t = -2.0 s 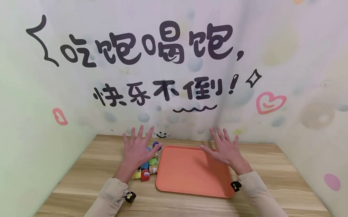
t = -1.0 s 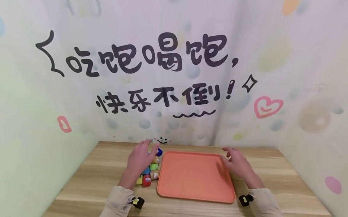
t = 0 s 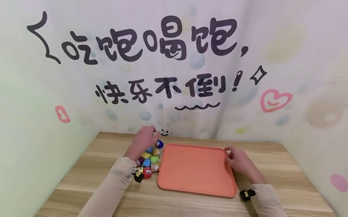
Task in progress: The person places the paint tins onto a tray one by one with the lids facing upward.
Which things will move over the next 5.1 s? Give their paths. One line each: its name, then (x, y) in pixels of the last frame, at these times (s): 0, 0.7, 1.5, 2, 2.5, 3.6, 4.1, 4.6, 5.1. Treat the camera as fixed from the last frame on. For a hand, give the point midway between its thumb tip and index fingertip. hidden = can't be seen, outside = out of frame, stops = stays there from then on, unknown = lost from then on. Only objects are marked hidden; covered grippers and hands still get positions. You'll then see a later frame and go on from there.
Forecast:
dark blue paint tin: (159, 144) (159, 144) (160, 144) (166, 143) (172, 144) (179, 146) stops
left hand: (157, 134) (161, 142) (163, 144) (169, 143) (176, 145) (183, 148) (184, 147) (183, 144) (176, 140)

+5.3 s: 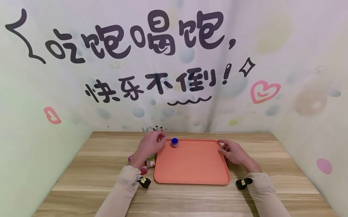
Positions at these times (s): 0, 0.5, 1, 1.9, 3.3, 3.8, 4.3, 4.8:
light blue paint tin: hidden hidden hidden (144, 144) (147, 139) (150, 138) (155, 138) (158, 138)
left hand: (166, 138) (155, 137) (148, 140) (146, 144) (150, 138) (152, 137) (157, 137) (162, 137)

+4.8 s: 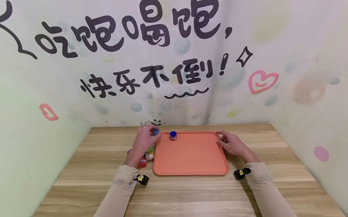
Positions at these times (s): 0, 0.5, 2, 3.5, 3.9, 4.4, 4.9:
light blue paint tin: (156, 133) (162, 133) (175, 130) (179, 133) stops
left hand: (160, 131) (165, 132) (178, 130) (183, 133) stops

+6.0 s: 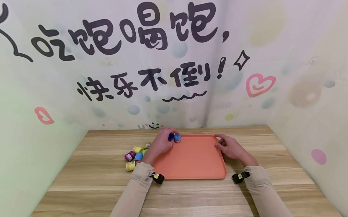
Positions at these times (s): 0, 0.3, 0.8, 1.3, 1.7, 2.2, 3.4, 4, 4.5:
left hand: (176, 138) (176, 137) (172, 134) (164, 134) (158, 135) (153, 138) (152, 144) (151, 143) (152, 141)

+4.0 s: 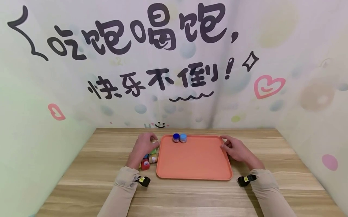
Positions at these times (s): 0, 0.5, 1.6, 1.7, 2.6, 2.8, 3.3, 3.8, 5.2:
ochre paint tin: (154, 141) (155, 140) (160, 136) (162, 136) (172, 134) (173, 134) (180, 132) (184, 132) (190, 135)
left hand: (158, 142) (158, 140) (163, 137) (164, 136) (175, 134) (176, 133) (183, 132) (187, 131) (193, 136)

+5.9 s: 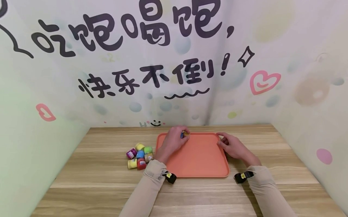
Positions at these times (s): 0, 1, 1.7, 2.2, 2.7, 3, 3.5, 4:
left hand: (189, 135) (184, 133) (174, 132) (169, 132) (162, 134) (159, 137) (155, 142) (153, 147)

